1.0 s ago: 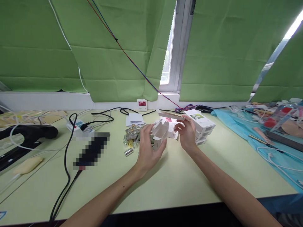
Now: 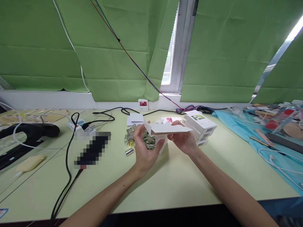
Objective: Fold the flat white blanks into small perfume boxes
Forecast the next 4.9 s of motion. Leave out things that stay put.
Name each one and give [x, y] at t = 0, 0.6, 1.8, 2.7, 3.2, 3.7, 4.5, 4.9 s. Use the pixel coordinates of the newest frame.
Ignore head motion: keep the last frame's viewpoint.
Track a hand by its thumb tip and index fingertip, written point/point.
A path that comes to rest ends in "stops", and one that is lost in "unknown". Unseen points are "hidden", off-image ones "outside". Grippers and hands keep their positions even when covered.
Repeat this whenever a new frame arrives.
plain white cardboard insert blank: [169, 129] [162, 133] stops
left hand: [163, 140]/[144, 125] [164, 144]/[139, 121] [164, 143]/[141, 121] [165, 143]/[143, 123] [165, 142]/[143, 124] [165, 142]/[143, 123] [165, 142]/[146, 124] [165, 142]/[141, 121]
right hand: [178, 127]/[174, 126] [174, 132]/[169, 130] [172, 131]/[166, 124] [177, 121]/[172, 127] unknown

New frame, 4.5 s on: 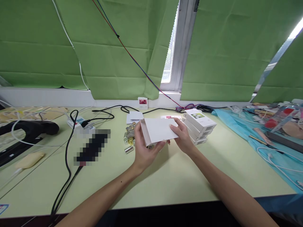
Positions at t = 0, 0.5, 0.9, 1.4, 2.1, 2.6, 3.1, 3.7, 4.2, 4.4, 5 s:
left hand: [164, 140]/[145, 122] [164, 140]/[140, 118] [163, 140]/[140, 118] [163, 140]/[142, 119] [163, 139]/[142, 117] [163, 139]/[142, 116] [162, 139]/[142, 117] [159, 137]/[142, 117] [160, 138]/[144, 118] stops

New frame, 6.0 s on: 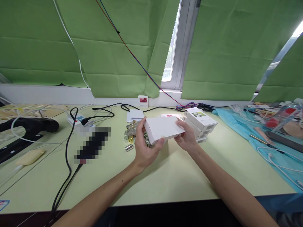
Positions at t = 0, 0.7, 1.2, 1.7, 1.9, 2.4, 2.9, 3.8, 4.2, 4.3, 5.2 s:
plain white cardboard insert blank: [164, 128] [160, 126] [159, 126] [161, 126] [162, 127] [162, 126] [162, 126] [165, 126] [169, 125] [170, 125] [174, 124]
left hand: [163, 138]/[146, 118] [158, 135]/[141, 118] [158, 135]/[140, 118] [158, 135]/[142, 118] [159, 136]/[142, 118] [158, 135]/[142, 118] [157, 134]/[144, 118] [160, 134]/[147, 120] [161, 135]/[148, 122] [162, 135]/[150, 122] [164, 136]/[155, 124]
right hand: [175, 121]/[176, 121] [177, 119]/[172, 117] [173, 126]/[172, 112] [168, 132]/[170, 113] [168, 132]/[170, 112] [167, 133]/[170, 112] [168, 132]/[169, 112] [170, 129]/[172, 112] [173, 128]/[178, 108] [174, 127]/[179, 108] [174, 129]/[172, 112]

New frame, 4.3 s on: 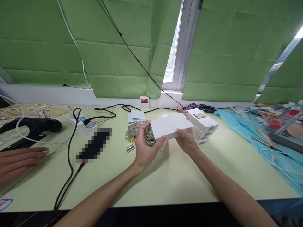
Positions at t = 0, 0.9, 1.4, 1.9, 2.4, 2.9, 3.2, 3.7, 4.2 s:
plain white cardboard insert blank: [171, 125] [175, 125] [178, 125] [179, 125] [181, 124] [182, 124] [182, 124] [182, 124] [185, 122]
left hand: [163, 136]/[151, 123] [165, 137]/[157, 124] [167, 139]/[160, 123] [164, 137]/[161, 124] [166, 138]/[163, 122] [166, 138]/[165, 125] stops
right hand: [176, 128]/[181, 109] [175, 130]/[174, 113] [176, 129]/[174, 114] [175, 131]/[173, 112] [172, 135]/[170, 115] [171, 134]/[168, 116] [170, 134]/[168, 117] [171, 135]/[168, 117] [174, 129]/[170, 117]

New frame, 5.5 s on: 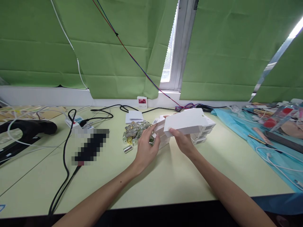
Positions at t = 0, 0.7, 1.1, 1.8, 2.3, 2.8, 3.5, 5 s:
white perfume box with printed text: [161, 135] [160, 136] [159, 138] [158, 146] [160, 148] [161, 148] [165, 146] [166, 144]
left hand: [158, 135]/[157, 125] [152, 134]/[158, 124] [151, 132]/[157, 124] [147, 133]/[155, 128] [150, 134]/[159, 128] [153, 131]/[159, 127] [173, 150]/[164, 127] [167, 152]/[164, 128]
right hand: [169, 128]/[170, 116] [169, 128]/[170, 116] [169, 129]/[169, 116] [167, 133]/[167, 117] [165, 135]/[165, 118] [165, 135]/[165, 119] [167, 130]/[167, 120] [169, 128]/[167, 121]

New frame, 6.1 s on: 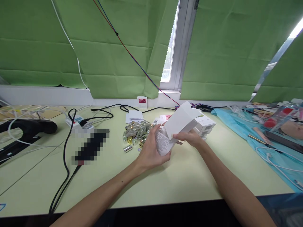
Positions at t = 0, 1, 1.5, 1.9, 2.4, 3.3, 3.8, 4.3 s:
white perfume box with printed text: [164, 143] [167, 151] [167, 151] [167, 150] stops
left hand: [168, 151]/[160, 125] [172, 161]/[165, 128] [172, 161]/[165, 128] [172, 160]/[165, 128] [172, 159]/[165, 128] [172, 160]/[167, 127] [171, 155]/[166, 127] [171, 154]/[163, 127]
right hand: [172, 135]/[167, 125] [175, 141]/[173, 138] [175, 142]/[175, 139] [176, 142]/[172, 138] [177, 143]/[170, 132] [177, 144]/[170, 134] [175, 140]/[166, 117] [173, 136]/[171, 129]

